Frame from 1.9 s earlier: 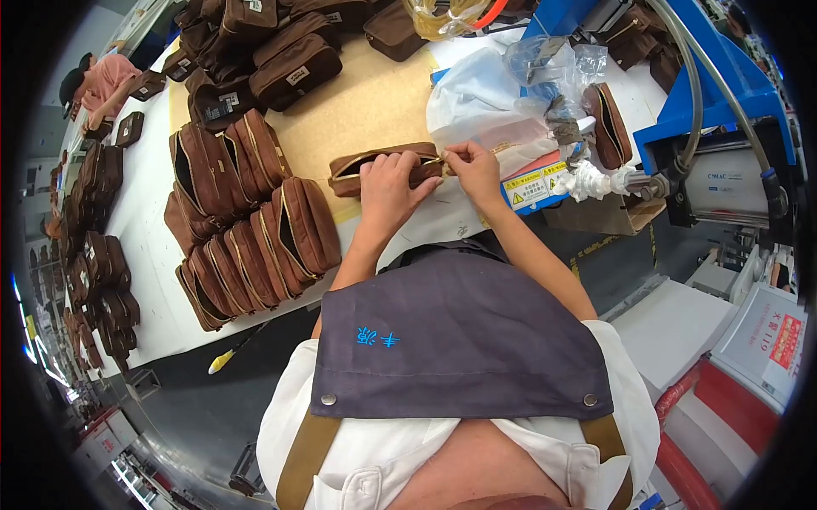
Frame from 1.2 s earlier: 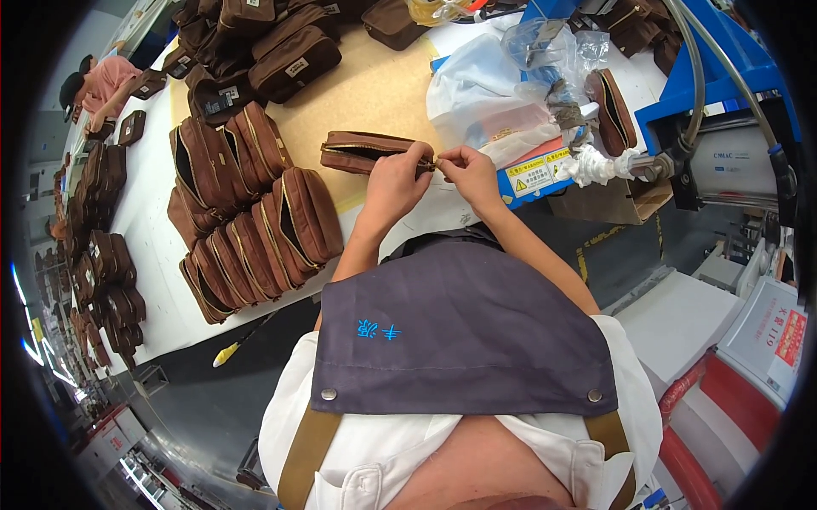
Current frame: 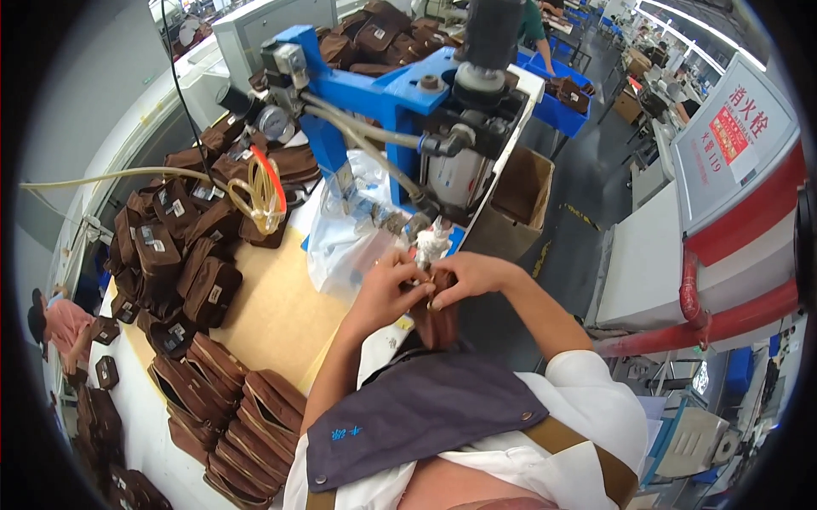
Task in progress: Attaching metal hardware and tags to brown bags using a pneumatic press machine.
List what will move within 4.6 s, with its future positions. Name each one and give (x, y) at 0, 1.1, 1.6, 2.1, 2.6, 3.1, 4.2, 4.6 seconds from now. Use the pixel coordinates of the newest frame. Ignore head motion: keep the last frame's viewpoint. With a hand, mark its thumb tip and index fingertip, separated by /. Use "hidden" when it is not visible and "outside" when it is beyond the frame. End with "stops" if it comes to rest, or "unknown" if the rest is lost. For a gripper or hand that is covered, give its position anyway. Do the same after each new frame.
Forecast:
brown zippered pouch: (435, 319) (444, 269) (438, 271) (455, 293) (469, 294) (517, 240) (428, 167) (428, 167)
brown zippered pouch: (278, 403) (278, 403) (278, 403) (278, 403) (278, 403) (278, 403) (284, 398) (293, 361)
gold ring zipper pull: (430, 298) (452, 239) (455, 241) (462, 277) (477, 276) (530, 206) hidden hidden
left hand: (429, 290)/(424, 284) (434, 221)/(434, 228) (436, 223)/(437, 228) (449, 259)/(446, 258) (460, 258)/(464, 252) (397, 302)/(396, 287) (267, 390)/(243, 382) (306, 355)/(302, 332)
right hand: (436, 310)/(438, 291) (451, 239)/(443, 225) (456, 244)/(443, 223) (465, 273)/(453, 238) (477, 303)/(467, 244) (528, 222)/(530, 199) (380, 262)/(389, 256) (376, 264)/(387, 256)

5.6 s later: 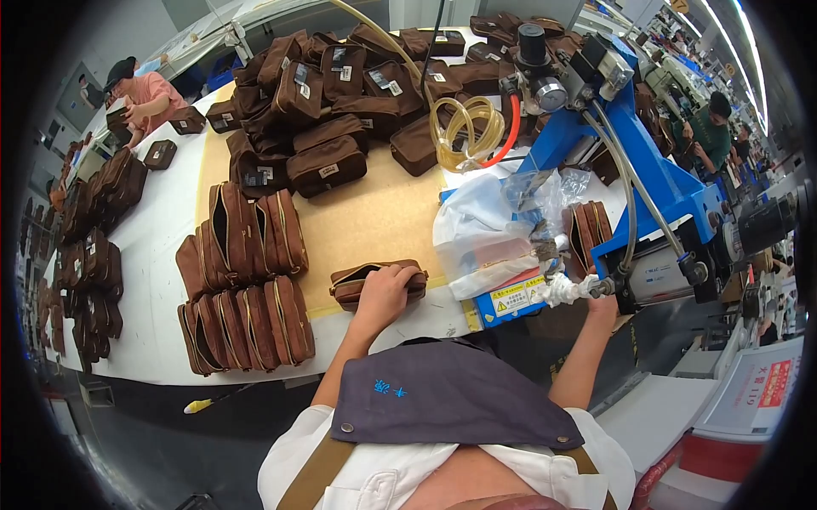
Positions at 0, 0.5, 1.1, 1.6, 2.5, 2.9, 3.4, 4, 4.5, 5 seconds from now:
brown zippered pouch: (375, 283) (384, 280) (384, 279) (386, 280) (389, 264) (389, 263) (393, 265) (393, 264) (393, 263) (461, 304)
gold ring zipper pull: hidden hidden hidden hidden hidden (422, 289) (432, 283) (433, 281) (432, 278) (454, 287)
left hand: (403, 286)/(415, 273) (413, 285)/(423, 270) (413, 283)/(423, 267) (408, 288)/(417, 267) (408, 292)/(416, 276) (415, 284)/(418, 267) (427, 285)/(427, 283) (428, 284)/(428, 282) (429, 287)/(429, 283) (450, 285)/(450, 278)
right hand: (608, 265)/(602, 258) (684, 123)/(675, 105) (635, 53)/(623, 41) (632, 64)/(623, 46) (471, 322)/(467, 321) (425, 296)/(422, 294) (429, 288)/(428, 285) (431, 283)/(433, 281) (429, 281)/(433, 278) (464, 292)/(466, 259)

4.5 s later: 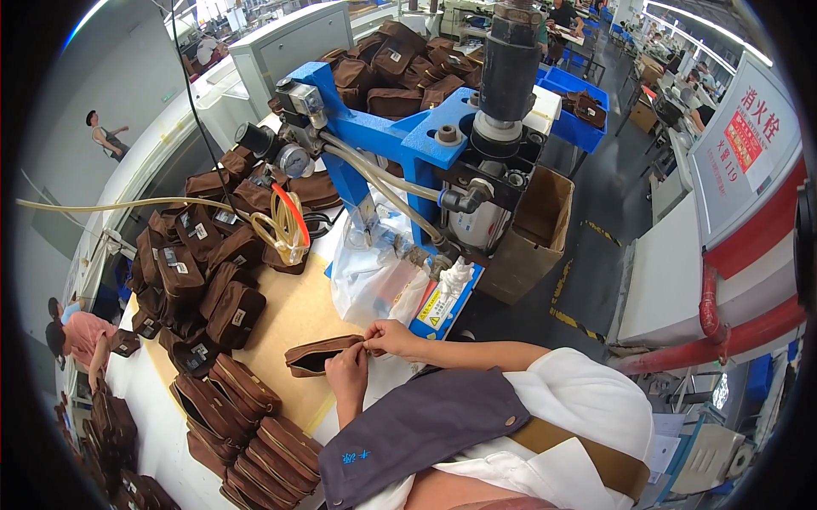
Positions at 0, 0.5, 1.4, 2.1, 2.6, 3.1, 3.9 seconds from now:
brown zippered pouch: (324, 354) (376, 353) (468, 319) (459, 300) (457, 300) (478, 338) (508, 198)
gold ring zipper pull: (365, 342) (366, 343) (473, 300) (476, 273) (477, 274) (492, 316) (510, 193)
left hand: (366, 351)/(364, 347) (363, 344)/(359, 339) (462, 290)/(456, 291) (456, 254)/(455, 262) (456, 256)/(455, 262) (479, 294)/(474, 300) (276, 397)/(273, 397)
right hand: (364, 345)/(366, 341) (374, 342)/(357, 316) (473, 305)/(469, 288) (475, 274)/(466, 260) (476, 273)/(466, 257) (480, 339)/(475, 294) (511, 202)/(513, 175)

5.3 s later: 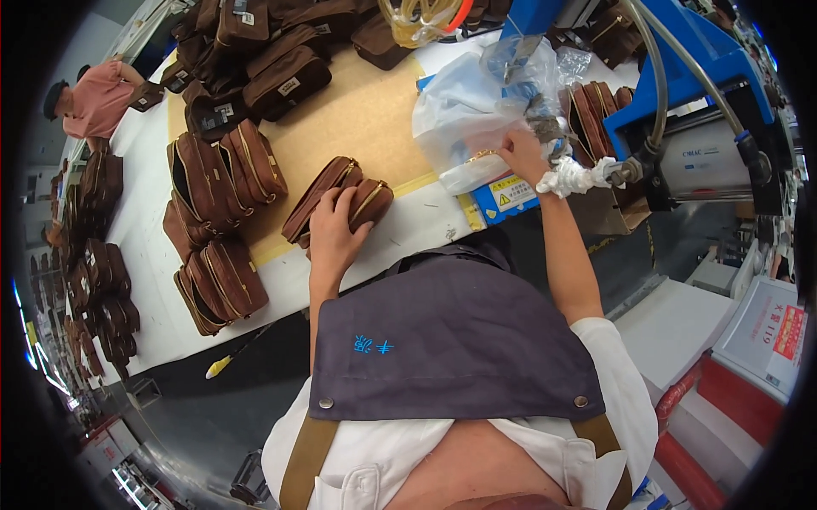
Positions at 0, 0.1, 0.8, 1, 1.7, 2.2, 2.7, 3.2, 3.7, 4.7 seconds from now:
brown zippered pouch: (319, 199) (320, 193) (341, 163) (341, 157) (362, 144) (358, 140) (353, 141) (353, 137) (354, 138) hidden
brown zippered pouch: (364, 209) (367, 207) (333, 232) stops
left hand: (362, 223)/(350, 193) (368, 212)/(352, 191) (376, 190)/(361, 168) (369, 160)/(355, 149) (396, 156)/(387, 152) (401, 157)/(402, 154) stops
right hand: (500, 149)/(506, 147) (501, 150)/(503, 149) (571, 140)/(562, 127) (608, 139)/(598, 122) (680, 112)/(676, 97) (709, 12)/outside unknown

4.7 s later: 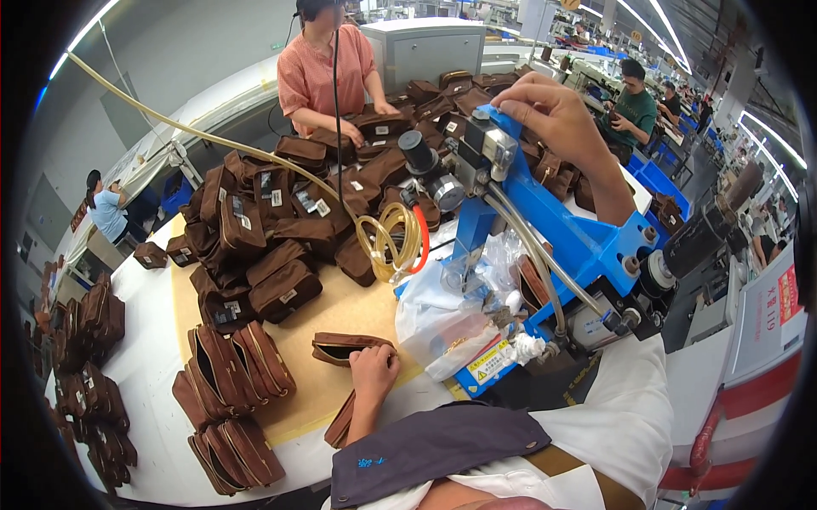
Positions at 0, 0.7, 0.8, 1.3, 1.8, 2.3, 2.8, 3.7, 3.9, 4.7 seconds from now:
brown zippered pouch: hidden (353, 350) (352, 350) (353, 349) (353, 351) (380, 336) (433, 362) (404, 354) (406, 353) (398, 353)
right hand: (507, 106)/(498, 103) (506, 109)/(495, 102) (505, 107)/(496, 100) (493, 108)/(484, 102) (519, 112)/(508, 102) (558, 376)/(554, 378) (470, 375)/(464, 368) (461, 361)/(459, 356) stops

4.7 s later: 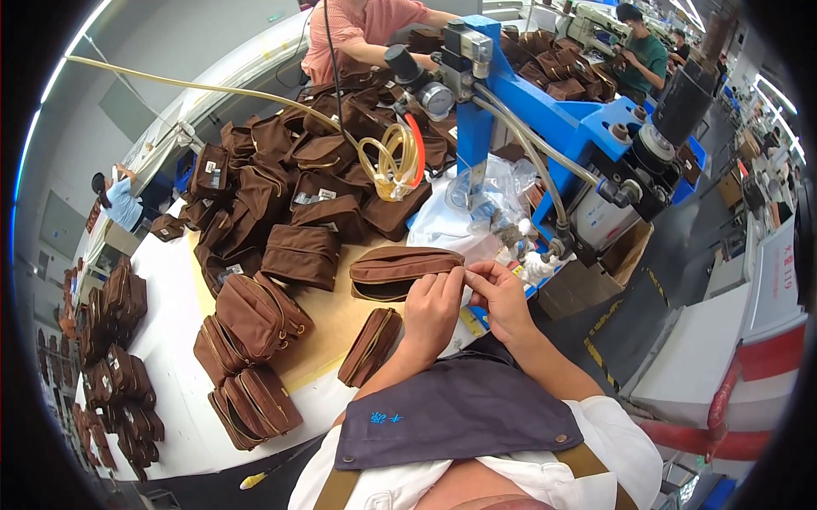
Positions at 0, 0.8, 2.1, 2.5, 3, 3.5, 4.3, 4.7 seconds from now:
brown zippered pouch: (405, 273) (530, 337) (543, 291) (545, 293) (637, 225) hidden hidden hidden
brown zippered pouch: (370, 347) (370, 347) (370, 347) (370, 347) (370, 347) (379, 342) (369, 344) (384, 321)
gold ring zipper pull: (465, 272) (543, 315) (554, 272) (565, 272) (654, 207) hidden hidden hidden
left hand: (458, 285)/(460, 269) (540, 309)/(543, 302) (545, 249)/(545, 253) (531, 260)/(528, 259) (398, 297)/(396, 295) (391, 329)/(384, 317) (393, 331)/(390, 314) (416, 329)/(423, 314)
right hand: (469, 274)/(470, 270) (541, 328)/(531, 302) (551, 276)/(550, 249) (554, 285)/(570, 257) (644, 220)/(657, 203) (613, 215)/(621, 195) (609, 231)/(616, 224) (480, 262)/(479, 259)

